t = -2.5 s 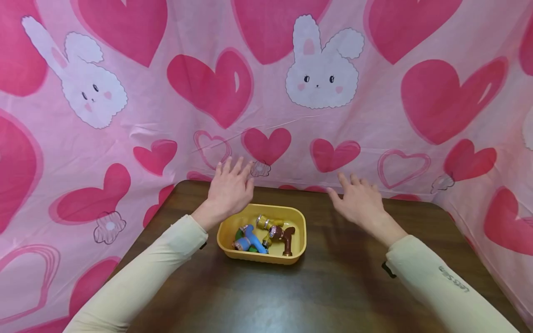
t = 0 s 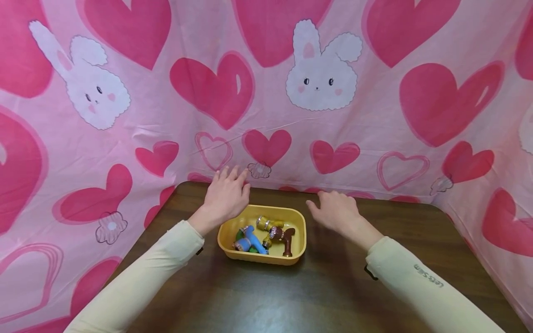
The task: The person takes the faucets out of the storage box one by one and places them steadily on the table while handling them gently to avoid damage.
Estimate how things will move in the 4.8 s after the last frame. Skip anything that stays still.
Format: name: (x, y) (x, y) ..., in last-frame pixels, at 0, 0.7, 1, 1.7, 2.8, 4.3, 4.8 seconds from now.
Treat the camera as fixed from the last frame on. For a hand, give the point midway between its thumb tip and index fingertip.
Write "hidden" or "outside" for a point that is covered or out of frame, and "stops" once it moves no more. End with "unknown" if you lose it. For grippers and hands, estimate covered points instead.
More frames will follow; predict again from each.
left hand: (248, 179) (246, 180) (245, 181) (243, 186) (237, 195) (224, 219) (222, 223)
right hand: (315, 201) (311, 206) (309, 211) (306, 219) (302, 224) (290, 230) (289, 234)

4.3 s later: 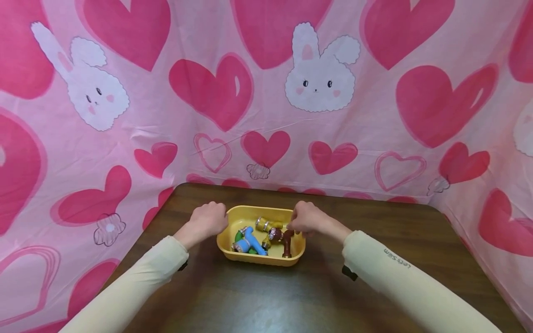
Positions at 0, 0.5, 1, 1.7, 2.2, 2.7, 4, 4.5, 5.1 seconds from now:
right hand: (289, 231) (288, 235) (289, 240) (286, 243) stops

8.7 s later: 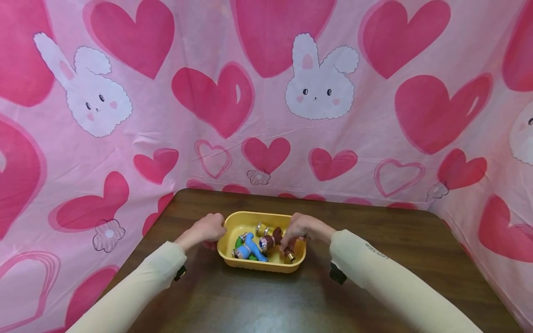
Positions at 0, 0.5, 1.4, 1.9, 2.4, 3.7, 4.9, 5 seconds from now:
reddish-brown faucet: (277, 242) (277, 241) (281, 239) (286, 239) (289, 238) (299, 235) (309, 235) (310, 235)
right hand: (283, 249) (283, 247) (289, 246) (292, 245) (295, 245) (306, 244) (316, 244) (317, 244)

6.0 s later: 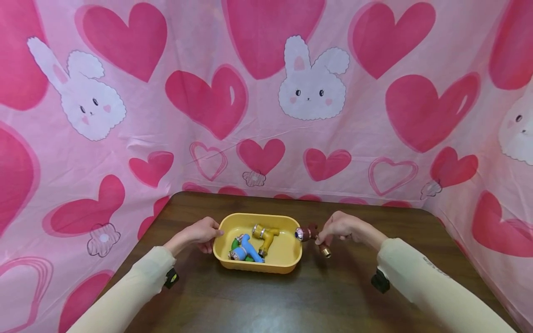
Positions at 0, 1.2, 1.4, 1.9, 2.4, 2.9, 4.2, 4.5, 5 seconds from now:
reddish-brown faucet: (313, 235) (322, 233) (322, 233) (327, 233) (329, 234) stops
right hand: (320, 243) (329, 243) (329, 243) (333, 243) stops

